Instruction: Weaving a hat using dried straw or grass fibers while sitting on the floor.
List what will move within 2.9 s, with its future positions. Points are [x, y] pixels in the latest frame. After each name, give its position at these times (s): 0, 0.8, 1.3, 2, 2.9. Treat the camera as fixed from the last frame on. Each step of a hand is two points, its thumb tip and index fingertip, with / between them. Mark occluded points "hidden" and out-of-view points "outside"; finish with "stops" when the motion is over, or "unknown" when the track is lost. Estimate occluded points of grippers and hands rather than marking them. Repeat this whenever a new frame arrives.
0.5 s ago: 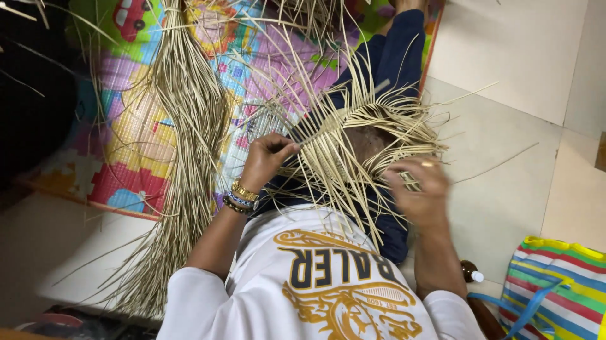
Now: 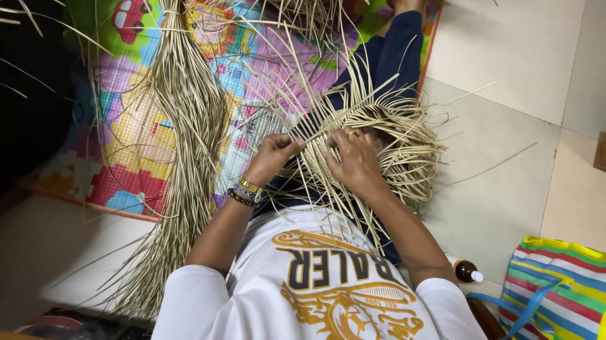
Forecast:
partly woven straw hat: [365, 151] [364, 149] [368, 150] [360, 153] [350, 148]
left hand: [299, 145]/[301, 153] [301, 144]/[303, 143] [294, 149]/[296, 149] [291, 149]/[294, 149] [286, 141]/[290, 150]
right hand: [328, 157]/[333, 146] [349, 119]/[341, 125] [368, 109]/[359, 114] [322, 153]/[308, 134] [297, 150]/[290, 146]

